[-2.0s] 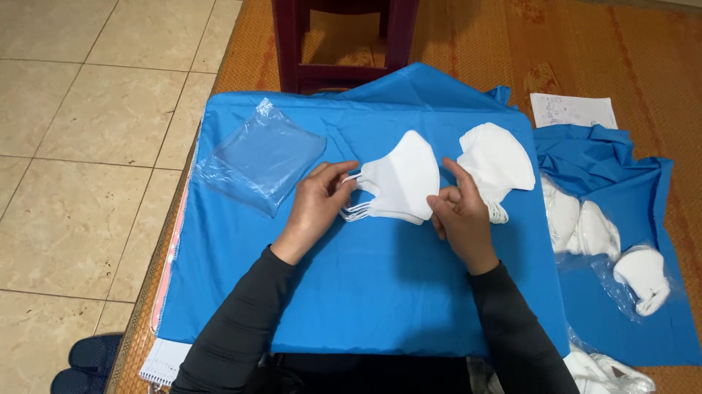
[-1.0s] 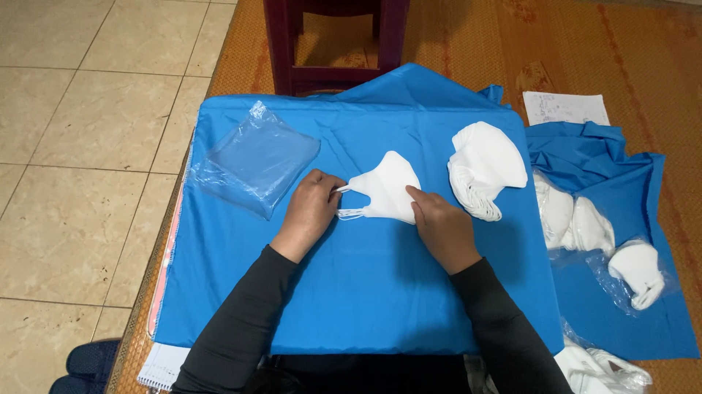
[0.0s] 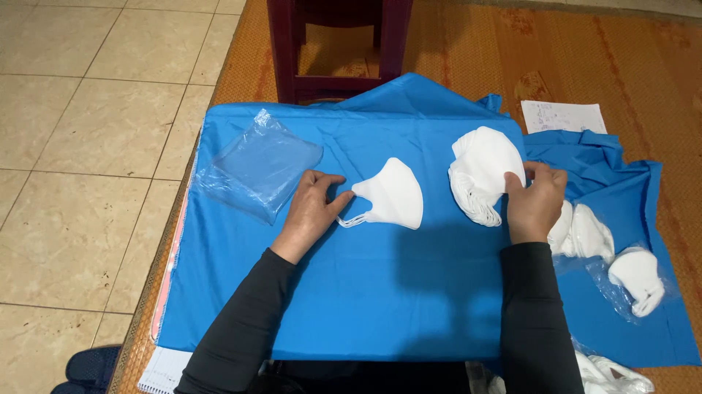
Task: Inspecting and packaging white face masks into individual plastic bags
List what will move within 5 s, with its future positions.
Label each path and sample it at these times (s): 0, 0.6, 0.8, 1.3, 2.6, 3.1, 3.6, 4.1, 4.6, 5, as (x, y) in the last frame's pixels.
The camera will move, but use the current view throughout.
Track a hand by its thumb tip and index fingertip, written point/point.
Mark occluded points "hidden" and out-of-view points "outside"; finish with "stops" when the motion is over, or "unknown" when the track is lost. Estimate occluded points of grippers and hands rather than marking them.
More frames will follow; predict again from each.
white face mask: (490, 162) (464, 160) (419, 180) (398, 187) (396, 194) (396, 194) (396, 194) (396, 194) hidden hidden
white face mask: hidden hidden (491, 165) (491, 165) (491, 165) (487, 165) (489, 162) (503, 155) (407, 180) (399, 192)
left hand: (349, 192)/(340, 182) (365, 193)/(358, 167) (380, 218)/(371, 164) (349, 193)/(353, 178) (350, 204)/(348, 186) (352, 196)/(346, 184) (351, 196)/(346, 184) (356, 193)/(354, 177) (364, 197)/(364, 172) (346, 201)/(352, 187)
right hand: (511, 176)/(524, 169) (496, 175)/(499, 171) (452, 196)/(456, 183) (426, 204)/(429, 176) (436, 197)/(437, 179) (499, 173)/(523, 161) (511, 171)/(522, 165) (535, 163)/(534, 156) (441, 192)/(443, 167) (428, 199)/(425, 181)

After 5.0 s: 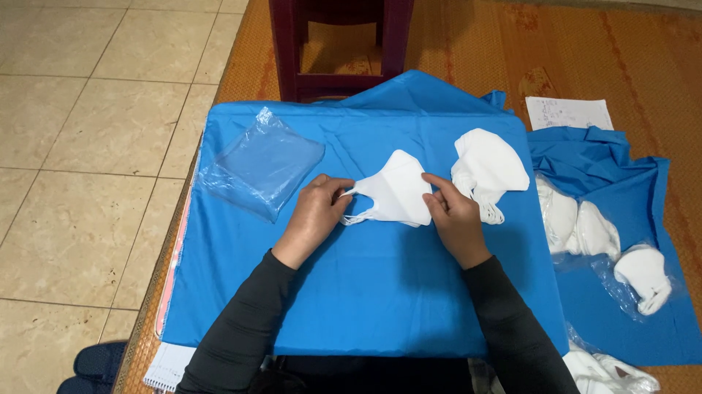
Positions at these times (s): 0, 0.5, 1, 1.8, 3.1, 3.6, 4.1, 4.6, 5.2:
white face mask: (493, 164) (493, 164) (493, 164) (491, 163) (498, 150) (413, 178) (399, 187) stops
left hand: (346, 198)/(352, 184) (344, 199)/(348, 185) (343, 201)/(349, 189) (357, 200)/(350, 186) (359, 198)/(352, 186) (370, 201)/(366, 164) (350, 189)/(353, 175) (360, 202)/(350, 181) (356, 199)/(348, 179)
right hand: (429, 196)/(425, 178) (422, 195)/(414, 181) (419, 201)/(412, 190) (506, 177)/(530, 166) (534, 161)/(536, 161) (448, 196)/(459, 163) (429, 200)/(427, 177) (422, 201)/(412, 184) (454, 186)/(454, 168)

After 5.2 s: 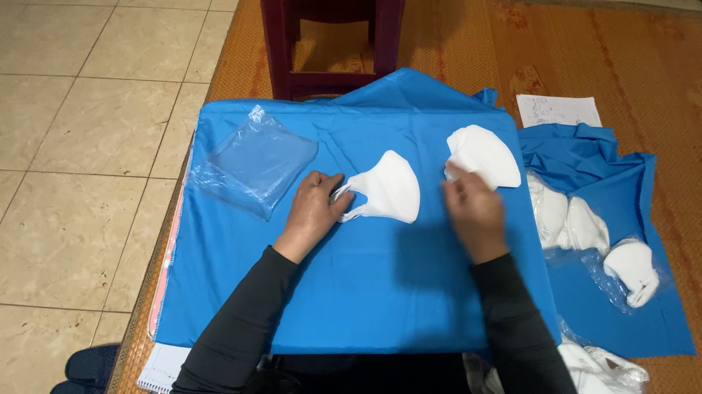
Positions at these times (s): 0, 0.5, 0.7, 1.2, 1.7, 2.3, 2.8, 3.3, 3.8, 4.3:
white face mask: (486, 158) (483, 158) (484, 156) (485, 153) (478, 148) (403, 177) (391, 186) stops
left hand: (349, 197)/(341, 177) (352, 191)/(339, 176) (350, 191)/(338, 176) (348, 191)/(338, 174) (360, 190)/(352, 158) (348, 188)/(350, 167) (342, 193)/(343, 178) (347, 206)/(344, 184) (352, 196)/(344, 181) (338, 169)/(340, 170)
right hand: (446, 182)/(446, 165) (497, 164)/(516, 151) (504, 163)/(515, 153) (514, 162)/(518, 149) (514, 154)/(518, 155) (434, 186)/(440, 162) (415, 192)/(412, 177) (409, 195)/(404, 186) (416, 192)/(413, 178) (492, 166)/(523, 149)

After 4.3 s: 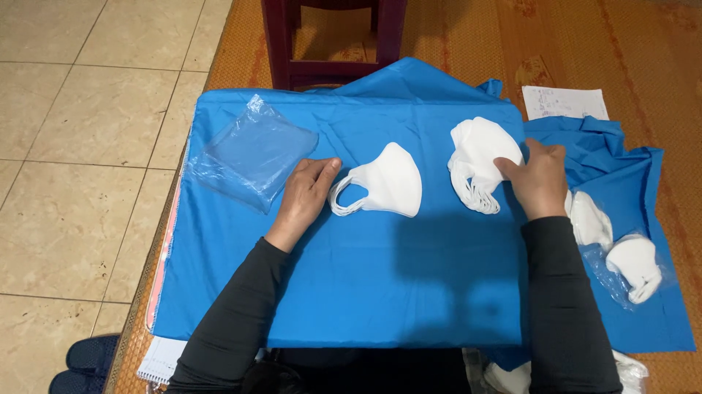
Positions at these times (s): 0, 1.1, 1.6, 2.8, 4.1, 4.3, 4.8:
white face mask: (488, 151) (403, 165) (393, 180) stops
left hand: (339, 161)/(342, 162) (353, 181)/(350, 150) (344, 188)/(347, 170) (354, 189)/(343, 169) (353, 183)/(339, 167) stops
right hand: (497, 159)/(530, 142) (435, 177)/(441, 148) (418, 185)/(412, 165) (481, 160)/(488, 140) (510, 156)/(521, 129) (510, 154)/(515, 134) (521, 148)/(525, 143)

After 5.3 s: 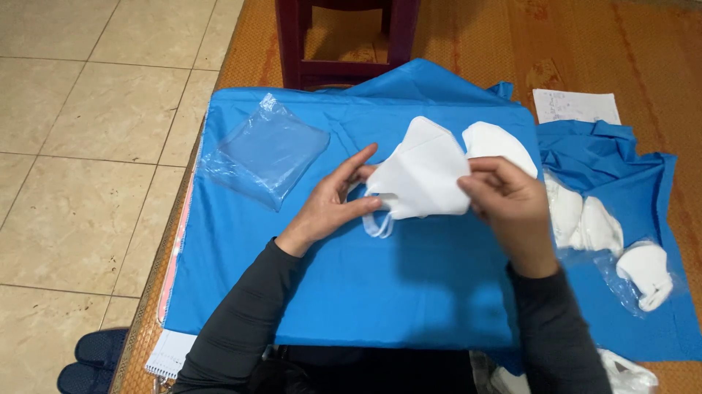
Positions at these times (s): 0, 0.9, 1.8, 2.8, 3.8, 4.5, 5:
white face mask: (424, 172) (398, 182) (403, 182) (403, 182) hidden hidden hidden
white face mask: (499, 148) (499, 148) (499, 148) (498, 148) (400, 181) stops
left hand: (382, 206)/(372, 142) (352, 186)/(354, 169) (360, 183)/(349, 165) (359, 180)/(349, 158) (354, 184)/(356, 166) (355, 191)/(354, 171) (361, 185)/(350, 167)
right hand: (464, 181)/(464, 169) (425, 185)/(420, 165) (488, 163)/(497, 142) (529, 146)/(535, 143) (430, 187)/(429, 168) (426, 189)/(421, 177) (506, 165)/(532, 140)

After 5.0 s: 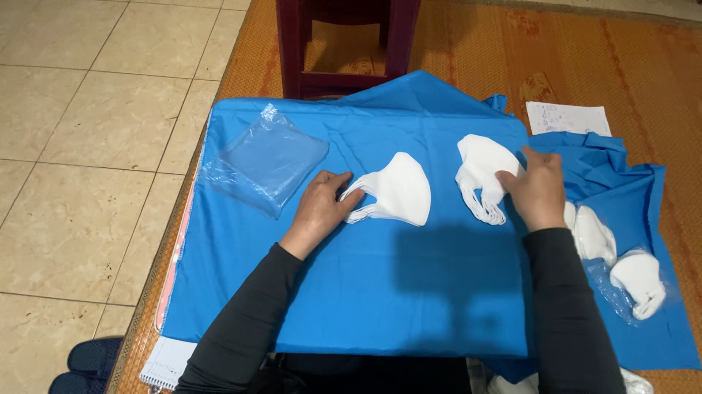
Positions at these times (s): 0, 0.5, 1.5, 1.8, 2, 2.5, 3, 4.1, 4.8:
white face mask: (489, 166) (489, 164) (489, 161) (447, 172) (416, 174) (401, 187) stops
white face mask: hidden hidden hidden hidden (495, 164) (495, 164) (495, 164) (490, 163) (451, 166)
left hand: (361, 194)/(350, 175) (361, 192)/(349, 175) (364, 191)/(356, 168) (379, 210)/(378, 159) (371, 193)/(369, 164) (351, 190)/(355, 174) (357, 201)/(357, 179) (363, 188)/(350, 172) (372, 198)/(375, 160)
right hand: (502, 175)/(526, 151) (499, 175)/(521, 153) (523, 160)/(528, 158) (480, 180)/(486, 176) (451, 187)/(458, 165) (429, 197)/(430, 178) (423, 200)/(416, 187) (493, 176)/(518, 152) (483, 171)/(482, 160)

